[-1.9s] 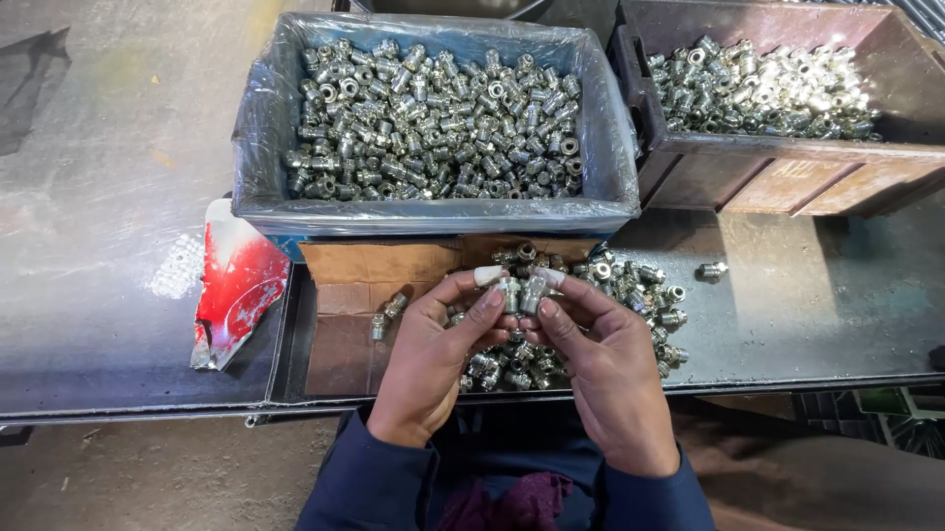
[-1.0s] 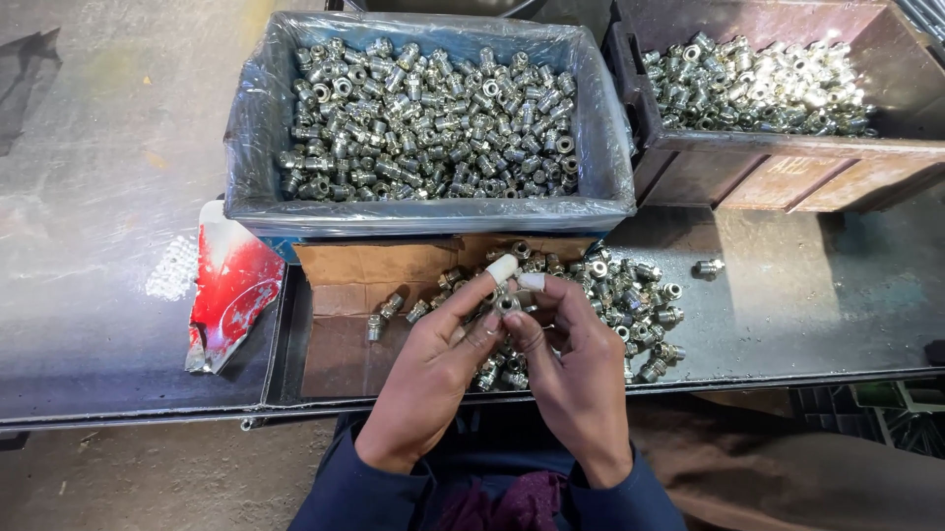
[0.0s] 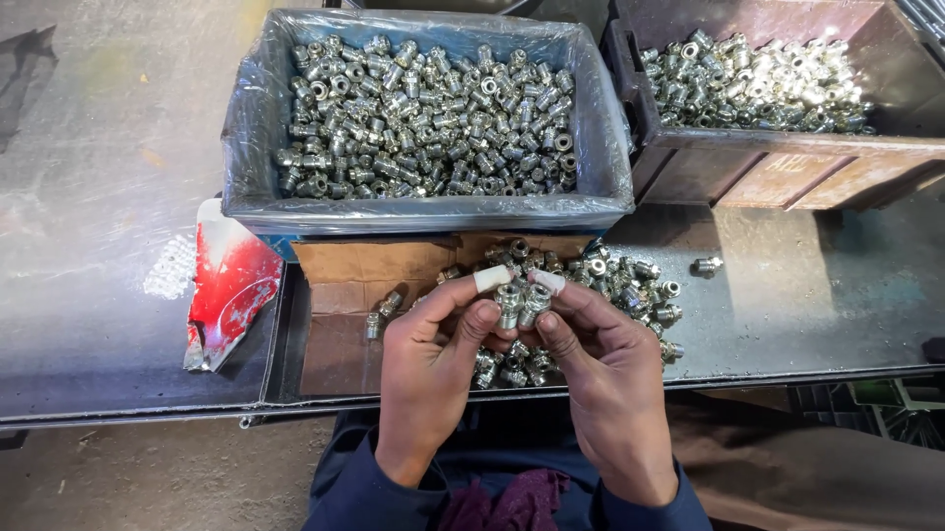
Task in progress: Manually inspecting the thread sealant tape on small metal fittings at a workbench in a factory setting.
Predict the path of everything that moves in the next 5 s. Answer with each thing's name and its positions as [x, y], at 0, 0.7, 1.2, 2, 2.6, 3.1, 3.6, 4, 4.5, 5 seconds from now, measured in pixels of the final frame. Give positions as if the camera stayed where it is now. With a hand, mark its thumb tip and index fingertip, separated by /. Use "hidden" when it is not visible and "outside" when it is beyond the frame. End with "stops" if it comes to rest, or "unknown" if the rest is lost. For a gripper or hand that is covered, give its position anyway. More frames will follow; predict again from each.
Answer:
small silver threaded fitting: hidden hidden hidden hidden hidden [407, 107] [494, 262] [504, 283] [504, 312] [511, 295]
small silver threaded fitting: hidden hidden hidden hidden hidden hidden [519, 289] [534, 280] [530, 296] [539, 296]
left hand: [494, 305]/[503, 269] [494, 308]/[504, 264] [503, 312]/[510, 271] [459, 214]/[448, 180] [377, 166]/[363, 128] [428, 116]/[403, 133] [497, 264]/[526, 272] [517, 304]/[516, 265] [526, 323]/[517, 279] [502, 308]/[503, 256]
right hand: [539, 320]/[538, 276] [540, 315]/[539, 271] [533, 321]/[540, 278] [555, 298]/[548, 268] [576, 299]/[566, 278] [525, 295]/[515, 270] [506, 309]/[516, 273] [533, 302]/[560, 280] [527, 321]/[540, 276] [546, 316]/[551, 269]

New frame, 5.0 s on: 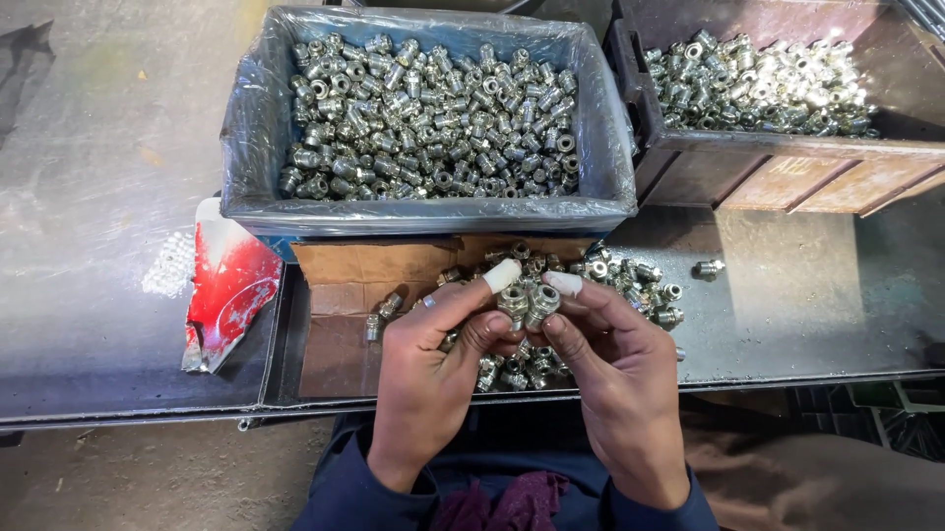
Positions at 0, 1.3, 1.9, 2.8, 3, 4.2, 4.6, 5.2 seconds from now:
left hand: [505, 316]/[505, 264] [508, 316]/[516, 278] [504, 313]/[516, 295] [480, 230]/[494, 160] [389, 148]/[361, 92] [385, 164]/[363, 147] [386, 95]/[355, 105] [516, 254]/[506, 291]
right hand: [548, 324]/[553, 276] [553, 327]/[554, 285] [547, 326]/[547, 284] [520, 336]/[539, 298] [531, 342]/[549, 318] [566, 324]/[567, 294] [569, 303]/[548, 287] [523, 320]/[521, 297]

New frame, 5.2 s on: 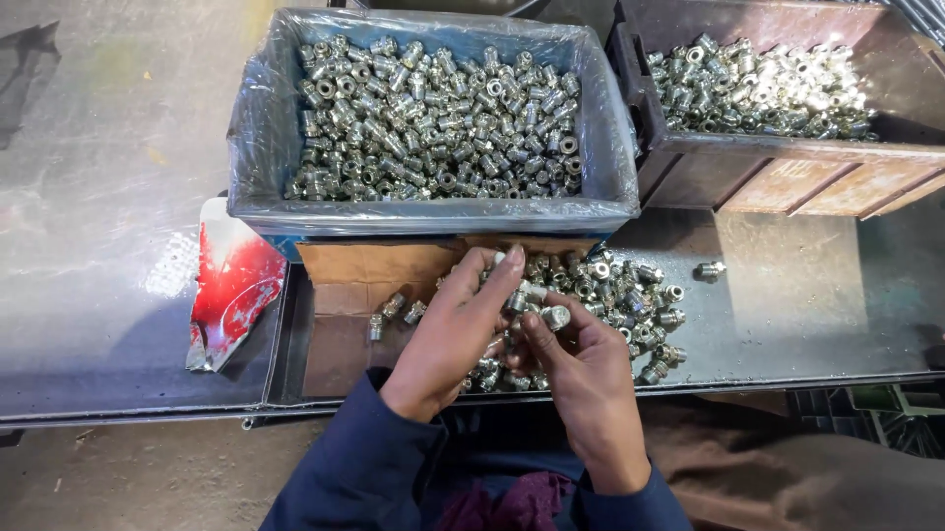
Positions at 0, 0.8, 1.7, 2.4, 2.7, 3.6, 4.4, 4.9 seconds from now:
small silver threaded fitting: [520, 298] [503, 311] [520, 310] [515, 308] [516, 310] [515, 312] hidden hidden
small silver threaded fitting: [552, 316] [527, 294] [544, 312] [541, 308] [541, 310] [542, 312] hidden hidden
small silver threaded fitting: hidden [460, 328] [459, 336] [454, 334] [454, 334] [459, 329] [500, 280] [513, 304]
left hand: [519, 253]/[509, 289] [517, 322]/[505, 304] [510, 318]/[517, 280] [511, 322]/[513, 279] [509, 318]/[513, 281] [517, 321]/[520, 283] [503, 289]/[515, 258] [537, 319]/[531, 284]
right hand: [525, 318]/[523, 296] [526, 311]/[536, 280] [545, 332]/[547, 290] [544, 327]/[549, 285] [549, 324]/[550, 285] [536, 332]/[539, 293] [511, 317]/[513, 295] [538, 315]/[553, 276]

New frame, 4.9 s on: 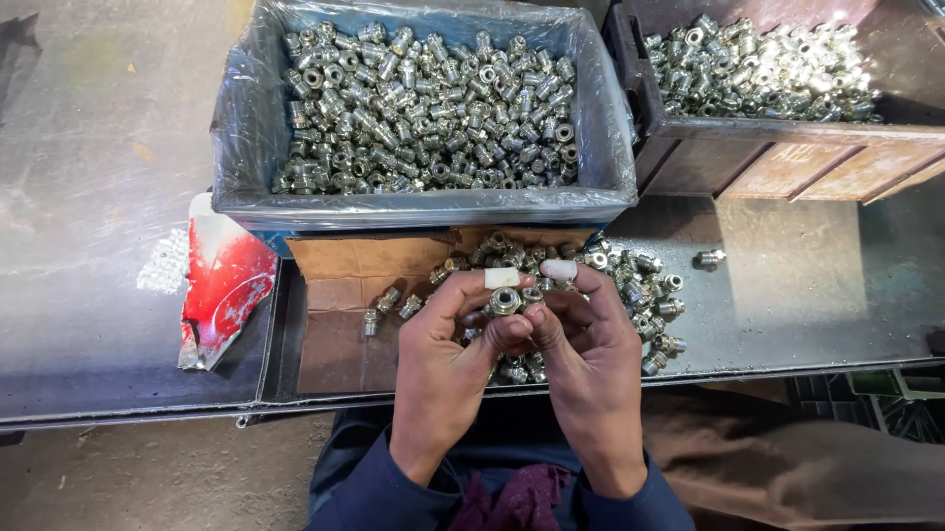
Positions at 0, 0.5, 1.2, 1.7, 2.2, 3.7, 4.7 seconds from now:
left hand: [530, 316]/[524, 279] [501, 307]/[506, 266] [500, 303]/[505, 264] [511, 309]/[509, 263] [500, 302]/[501, 264] [372, 184]/[341, 168] [358, 129]/[337, 125]
right hand: [532, 311]/[546, 270] [537, 315]/[537, 278] [540, 314]/[544, 281] [529, 317]/[540, 274] [538, 311]/[542, 276] [573, 299]/[569, 266] [564, 297]/[560, 273]

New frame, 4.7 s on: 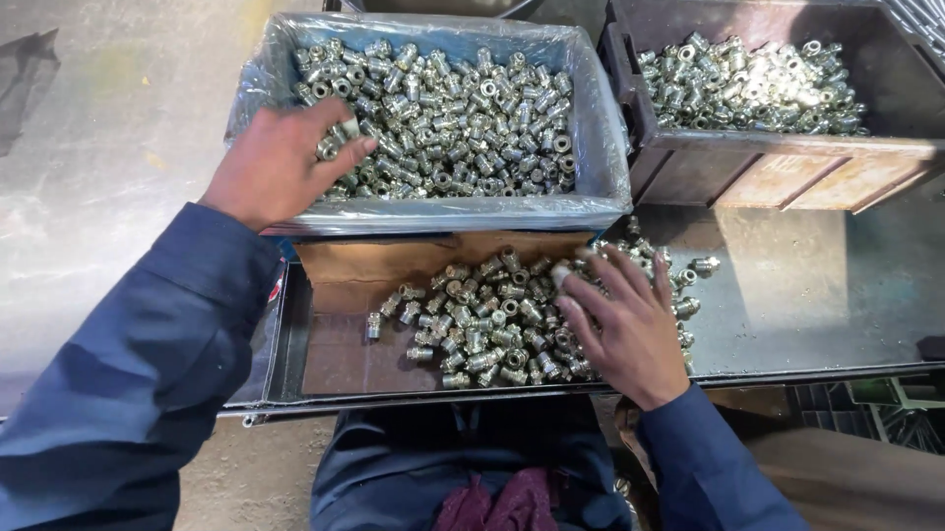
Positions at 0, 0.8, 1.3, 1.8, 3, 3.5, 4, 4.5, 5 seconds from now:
small silver threaded fitting: hidden [508, 287] [531, 280] [520, 286] [519, 288] [521, 289] [517, 293] hidden hidden
small silver threaded fitting: hidden [448, 309] [445, 320] [444, 322] [428, 318] [432, 320] [429, 315] [461, 303] [495, 289]
small silver threaded fitting: hidden hidden [465, 308] [461, 308] [443, 303] [444, 306] [442, 302] [504, 304] [533, 289]
left hand: [368, 139]/[347, 135] [501, 286]/[492, 267] [513, 308]/[497, 277] [509, 316]/[490, 278] [481, 298]/[487, 266] [484, 296]/[493, 263] [479, 279]/[492, 265] [474, 280]/[502, 259] [485, 291]/[496, 266]
right hand: [563, 302]/[560, 279] [511, 302]/[512, 273] [545, 288]/[527, 258] [514, 301]/[519, 270] [520, 305]/[521, 271] [527, 313]/[531, 275] [531, 297]/[523, 270] [476, 332]/[493, 285] [534, 304]/[551, 269]

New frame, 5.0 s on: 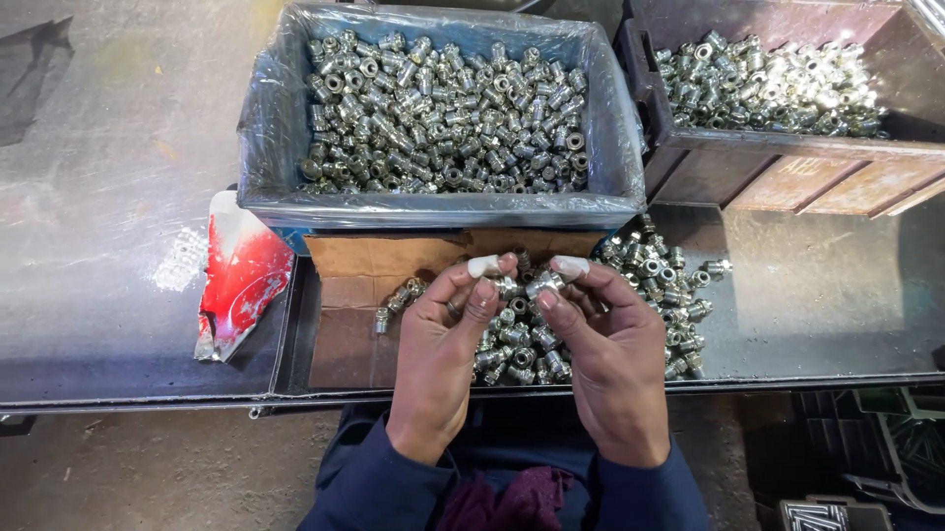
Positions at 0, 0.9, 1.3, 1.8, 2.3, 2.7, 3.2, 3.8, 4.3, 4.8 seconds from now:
left hand: [496, 287]/[507, 263] [525, 318]/[518, 267] [496, 305]/[499, 258] [506, 306]/[509, 258] [493, 294]/[506, 259] [500, 296]/[507, 257] [502, 300]/[507, 266] [492, 257]/[497, 226] [396, 182]/[373, 142] [390, 180]/[374, 169]
right hand: [544, 302]/[562, 266] [533, 322]/[564, 274] [538, 318]/[544, 267] [533, 319]/[547, 271] [545, 315]/[548, 276] [541, 316]/[547, 273] [547, 314]/[549, 275] [564, 295]/[556, 266] [575, 303]/[557, 285] [594, 313]/[577, 294]

